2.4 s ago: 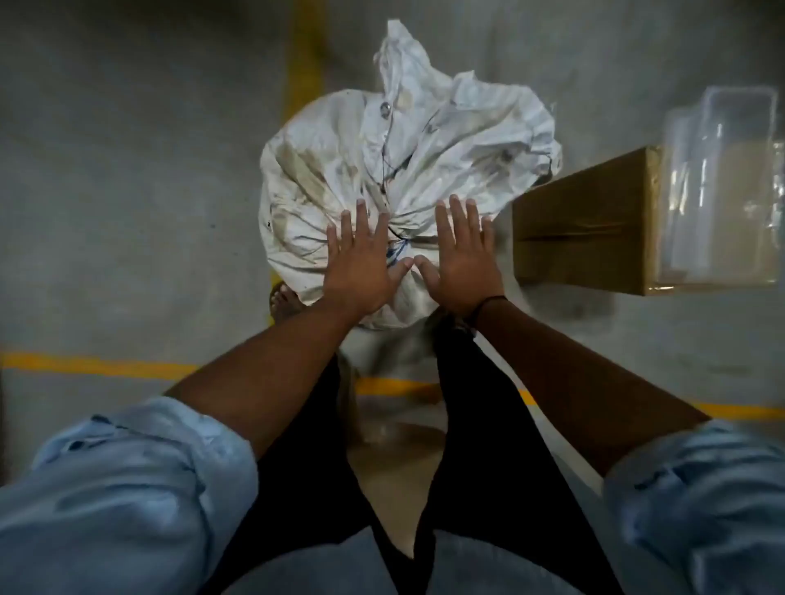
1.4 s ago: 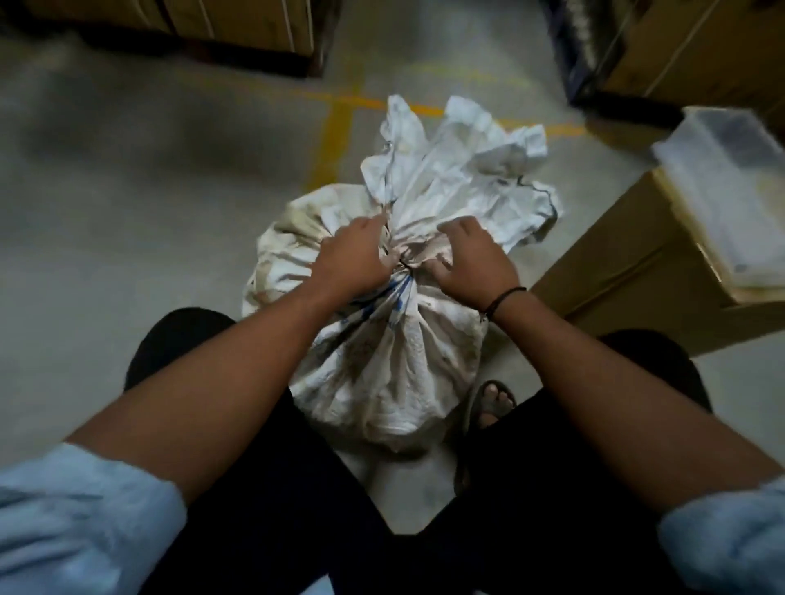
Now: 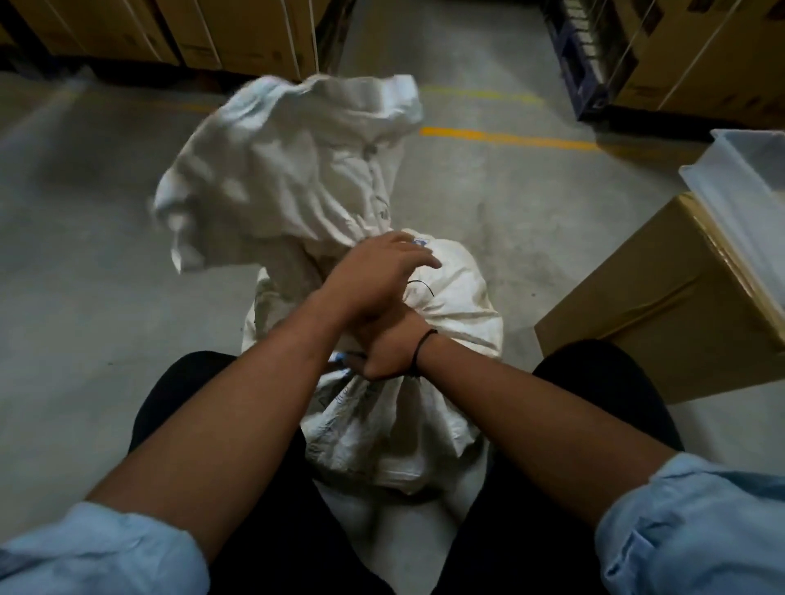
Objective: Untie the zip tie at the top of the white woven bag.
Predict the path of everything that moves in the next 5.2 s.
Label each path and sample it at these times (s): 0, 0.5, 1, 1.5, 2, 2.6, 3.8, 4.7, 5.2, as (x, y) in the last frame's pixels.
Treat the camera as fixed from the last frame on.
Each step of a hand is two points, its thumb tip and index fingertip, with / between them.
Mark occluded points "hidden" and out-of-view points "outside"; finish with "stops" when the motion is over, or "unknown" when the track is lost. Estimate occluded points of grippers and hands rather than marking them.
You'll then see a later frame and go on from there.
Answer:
white woven bag: (380, 325) (373, 338) (375, 359) (377, 370) (384, 364) stops
black zip tie: (421, 286) (421, 286) (421, 286) (401, 316) (403, 321) (408, 333) (412, 343) stops
left hand: (404, 270)/(433, 260) (368, 285)/(369, 278) (371, 328)/(340, 301) (374, 346)/(352, 325) (388, 324)/(388, 321) (403, 345)/(382, 344) (416, 345)/(391, 339) (403, 339)/(387, 339) (402, 341)/(385, 339)
right hand: (352, 358)/(346, 323) (406, 304)/(391, 297) (400, 326)/(396, 298) (402, 332)/(396, 324) (410, 331)/(415, 331) (409, 337)/(414, 348) (416, 360)/(429, 360) (423, 353)/(419, 348) (406, 358)/(413, 351)

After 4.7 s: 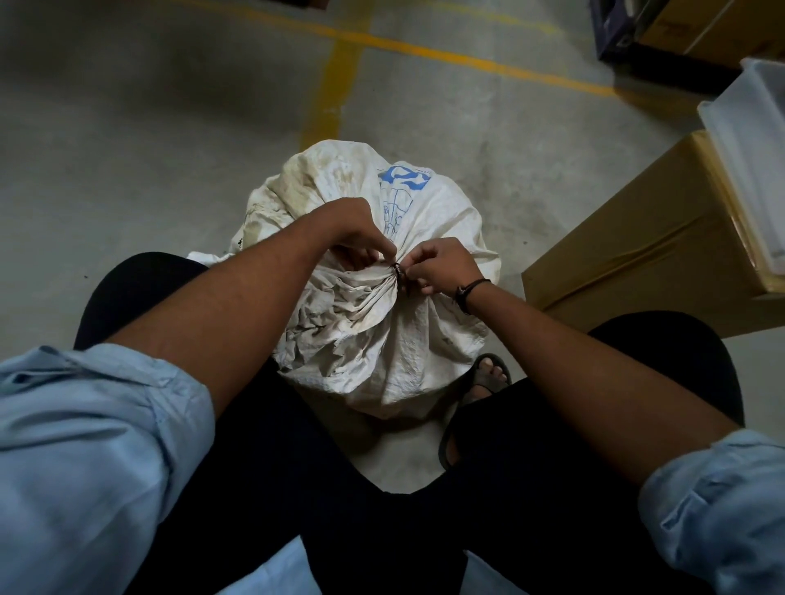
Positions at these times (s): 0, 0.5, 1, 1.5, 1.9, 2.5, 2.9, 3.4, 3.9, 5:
black zip tie: (399, 271) (395, 273) (395, 276) (395, 274) (396, 268) (395, 270) (396, 276) (398, 276) (394, 265) (406, 218)
left hand: (390, 261)/(374, 260) (389, 263)/(371, 260) (390, 268)/(368, 264) (392, 263)/(368, 258) (392, 260)/(365, 256) (395, 259)/(363, 250) (394, 263)/(366, 256) (393, 263)/(366, 258) (391, 260)/(363, 256) (403, 226)/(397, 227)
right hand: (409, 278)/(405, 272) (391, 281)/(399, 276) (385, 284)/(398, 288) (386, 284)/(399, 289) (391, 281)/(400, 291) (394, 282)/(400, 286) (403, 283)/(408, 288) (413, 280)/(413, 288) (397, 270)/(400, 266) (430, 213)/(433, 203)

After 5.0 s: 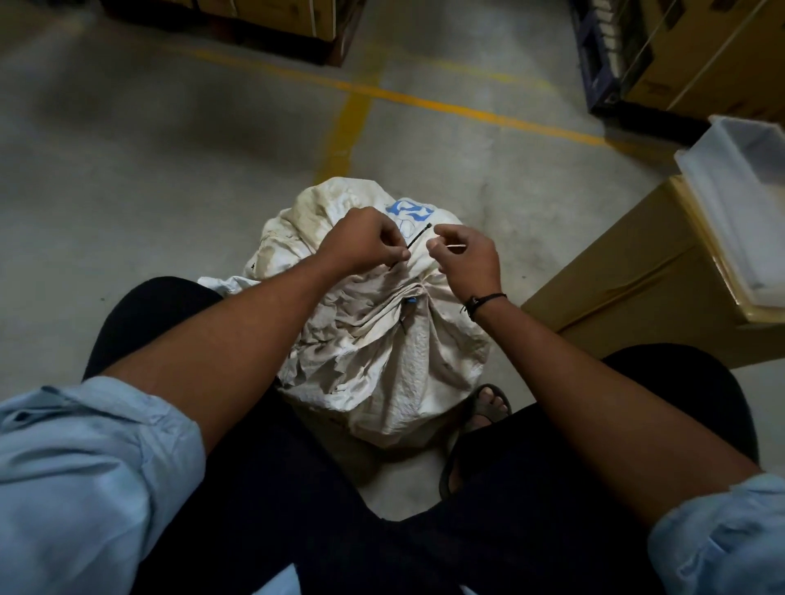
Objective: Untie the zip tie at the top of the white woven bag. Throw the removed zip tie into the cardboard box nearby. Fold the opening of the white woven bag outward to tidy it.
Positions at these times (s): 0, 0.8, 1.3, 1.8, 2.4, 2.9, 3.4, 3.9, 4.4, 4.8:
black zip tie: (408, 247) (441, 218) (580, 142) (767, 160) (740, 212) (740, 237) stops
left hand: (406, 255)/(401, 255) (449, 197)/(442, 202) (602, 91)/(589, 102) outside (781, 159)/(763, 155) (683, 148)/(683, 157) (347, 237)/(351, 236) (314, 251)/(318, 249) (379, 228)/(354, 164) (414, 229)/(422, 185)
right hand: (431, 243)/(434, 234) (441, 236)/(439, 240) (607, 186)/(599, 193) outside outside (732, 161)/(724, 158) (405, 239)/(401, 240) (332, 300)/(343, 284) (435, 227)/(459, 250) (432, 216)/(402, 122)

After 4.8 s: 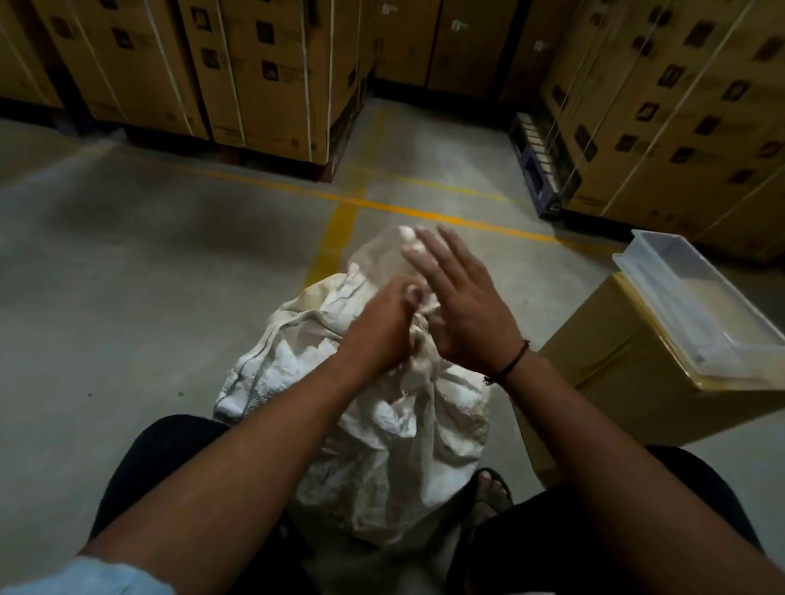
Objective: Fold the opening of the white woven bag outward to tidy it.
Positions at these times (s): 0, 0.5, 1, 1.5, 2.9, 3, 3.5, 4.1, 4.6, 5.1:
white woven bag: (374, 393) (378, 385) (391, 392) (384, 382) (378, 367) (373, 372) (374, 371) (371, 351) (368, 356) (363, 362)
left hand: (418, 321)/(423, 286) (462, 327)/(427, 294) (447, 337)/(453, 323) (522, 324)/(494, 288) (476, 346)/(454, 321) (453, 332)/(459, 316) (411, 367)/(409, 335) (433, 300)/(447, 298) (463, 368)/(409, 314) (403, 366)/(405, 355)
right hand: (438, 311)/(414, 245) (505, 330)/(506, 307) (494, 394)/(492, 341) (506, 294)/(522, 296) (470, 333)/(480, 307) (463, 359)/(464, 316) (451, 376)/(470, 282) (453, 442)/(452, 298) (442, 347)/(449, 326) (414, 421)/(432, 317)

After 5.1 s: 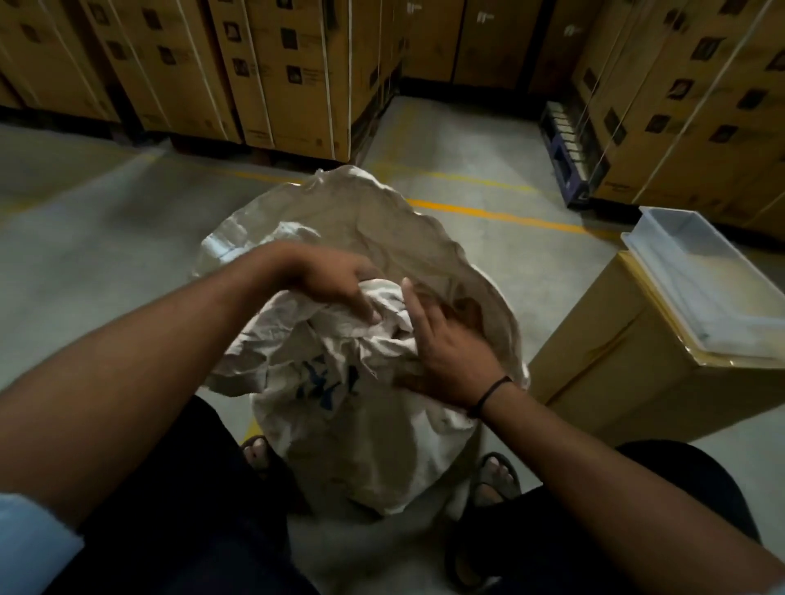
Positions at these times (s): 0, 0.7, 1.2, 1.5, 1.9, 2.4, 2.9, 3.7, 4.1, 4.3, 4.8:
white woven bag: (370, 343) (389, 344) (387, 347) (389, 346) (384, 352) (385, 353) (389, 353) (393, 357) (394, 360) (396, 365) (390, 368)
left hand: (376, 325)/(381, 317) (393, 322)/(423, 303) (384, 357)/(409, 320) (338, 320)/(361, 310) (347, 323)/(377, 294) (411, 361)/(407, 305) (450, 383)/(416, 336) (365, 395)/(399, 337) (345, 354)/(367, 321) (374, 375)/(395, 339) (332, 354)/(342, 307)
right hand: (394, 382)/(409, 283) (440, 361)/(423, 308) (452, 357)/(472, 296) (440, 343)/(463, 316) (440, 338)/(440, 283) (443, 316)/(433, 288) (438, 339)/(432, 327) (455, 355)/(459, 352) (437, 391)/(449, 312) (394, 397)/(399, 322) (429, 390)/(429, 368)

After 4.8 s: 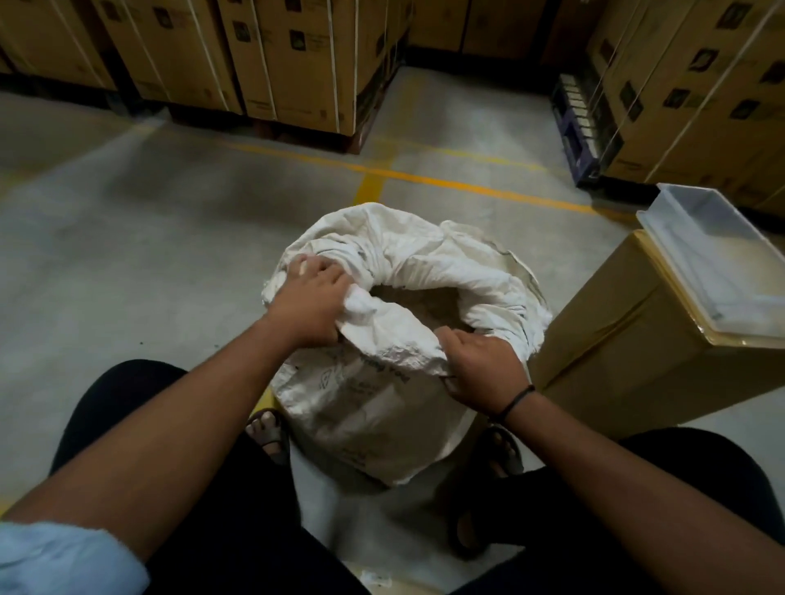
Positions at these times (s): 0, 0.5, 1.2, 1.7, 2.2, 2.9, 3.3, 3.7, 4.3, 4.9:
white woven bag: (402, 343) (398, 343) (385, 347) (396, 343) (401, 339) (394, 351) (386, 350) (391, 349) (381, 341) (381, 339)
left hand: (343, 329)/(353, 282) (373, 297)/(387, 278) (428, 305)/(422, 292) (469, 267)/(449, 231) (440, 293)/(428, 277) (417, 269)/(412, 273) (405, 254)/(400, 262) (385, 308)/(352, 240) (314, 288)/(331, 279) (366, 236)/(331, 226)
right hand: (441, 365)/(441, 343) (394, 389)/(407, 329) (458, 319)/(516, 307) (496, 302)/(489, 282) (444, 307)/(459, 234) (451, 266)/(457, 266) (409, 281)/(418, 247) (463, 249)/(482, 239) (373, 299)/(354, 223) (371, 249)/(367, 239)

